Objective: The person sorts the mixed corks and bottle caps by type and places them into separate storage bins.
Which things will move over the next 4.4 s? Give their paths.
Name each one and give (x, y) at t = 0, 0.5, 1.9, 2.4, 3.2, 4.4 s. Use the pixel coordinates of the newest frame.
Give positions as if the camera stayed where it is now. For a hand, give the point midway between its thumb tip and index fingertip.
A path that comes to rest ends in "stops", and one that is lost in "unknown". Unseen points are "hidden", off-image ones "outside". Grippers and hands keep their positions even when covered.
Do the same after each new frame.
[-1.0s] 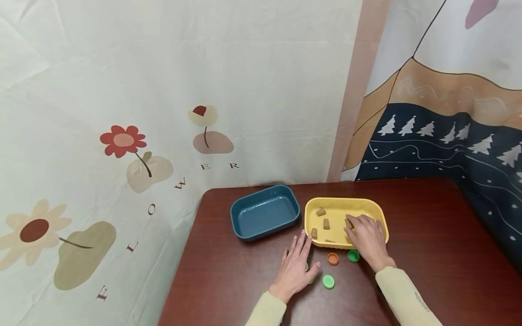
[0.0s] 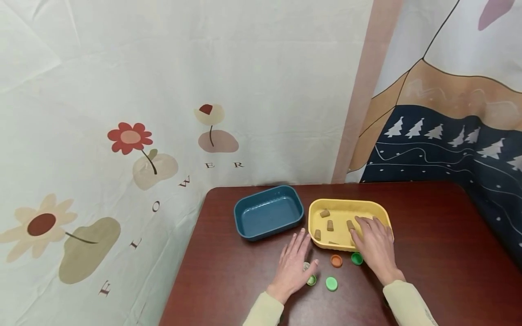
left hand: (306, 248) (266, 227) (237, 223) unknown
right hand: (347, 226) (352, 234) (361, 244) (355, 249) (314, 283) (321, 287)

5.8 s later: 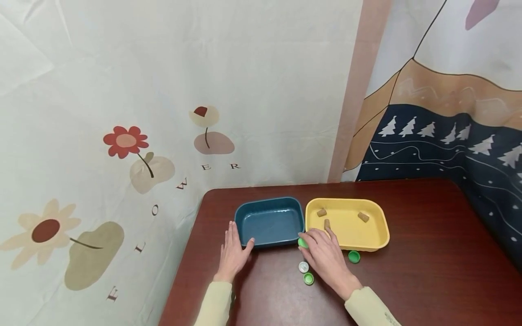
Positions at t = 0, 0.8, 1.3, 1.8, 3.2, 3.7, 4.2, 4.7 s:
light green bottle cap: (303, 243) (287, 230) (287, 232) stops
right hand: (293, 243) (278, 229) (277, 226) (286, 224) (311, 267) (315, 275) (320, 274) (326, 276)

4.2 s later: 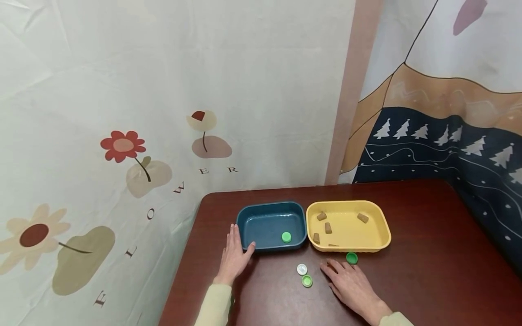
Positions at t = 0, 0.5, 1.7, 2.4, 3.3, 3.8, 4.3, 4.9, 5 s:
orange bottle cap: hidden hidden (308, 239) hidden hidden (294, 218) stops
right hand: (318, 276) (324, 278) (301, 241) (282, 227) (280, 225) (287, 236) (286, 267) (287, 274) (288, 276)

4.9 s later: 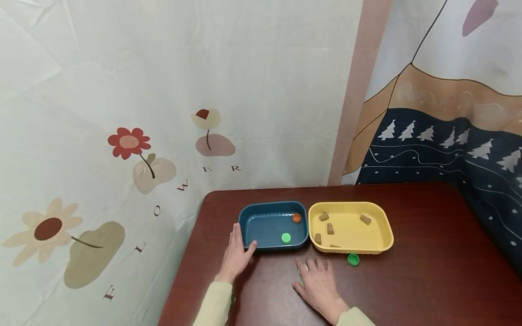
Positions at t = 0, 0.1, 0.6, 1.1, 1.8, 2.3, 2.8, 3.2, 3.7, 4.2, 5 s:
white bottle cap: hidden hidden hidden (296, 271) (297, 253) (293, 235) (294, 230) (298, 230) stops
right hand: (288, 274) (289, 275) (294, 274) (287, 270) (289, 253) (285, 235) (285, 230) (288, 230) (324, 247) (351, 265) (340, 263)

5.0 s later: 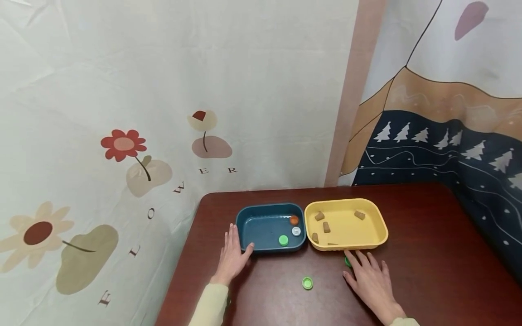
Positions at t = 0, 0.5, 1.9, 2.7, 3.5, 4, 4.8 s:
dark green bottle cap: (347, 262) (348, 269) (298, 244) (293, 238) (294, 243) stops
left hand: (236, 236) (236, 236) (236, 236) (237, 236) (235, 233) (240, 232) (299, 275)
right hand: (338, 265) (341, 272) (289, 243) (284, 237) (295, 241) (297, 242) (314, 236)

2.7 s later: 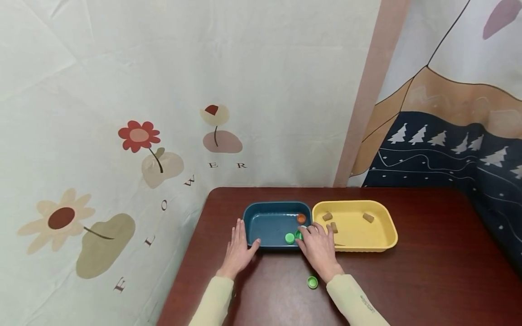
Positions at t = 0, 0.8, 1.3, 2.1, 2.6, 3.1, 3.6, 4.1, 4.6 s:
lime green bottle cap: (312, 283) (312, 283) (312, 283) (312, 283) (312, 283) (315, 286) (315, 288) (299, 269) (278, 234)
left hand: (243, 231) (241, 228) (247, 228) (304, 273) (317, 288) (310, 286) (308, 288) (294, 270) (275, 234)
right hand: (290, 235) (301, 240) (303, 241) (321, 236) (328, 236) (327, 238) (320, 241) (307, 245) (301, 248)

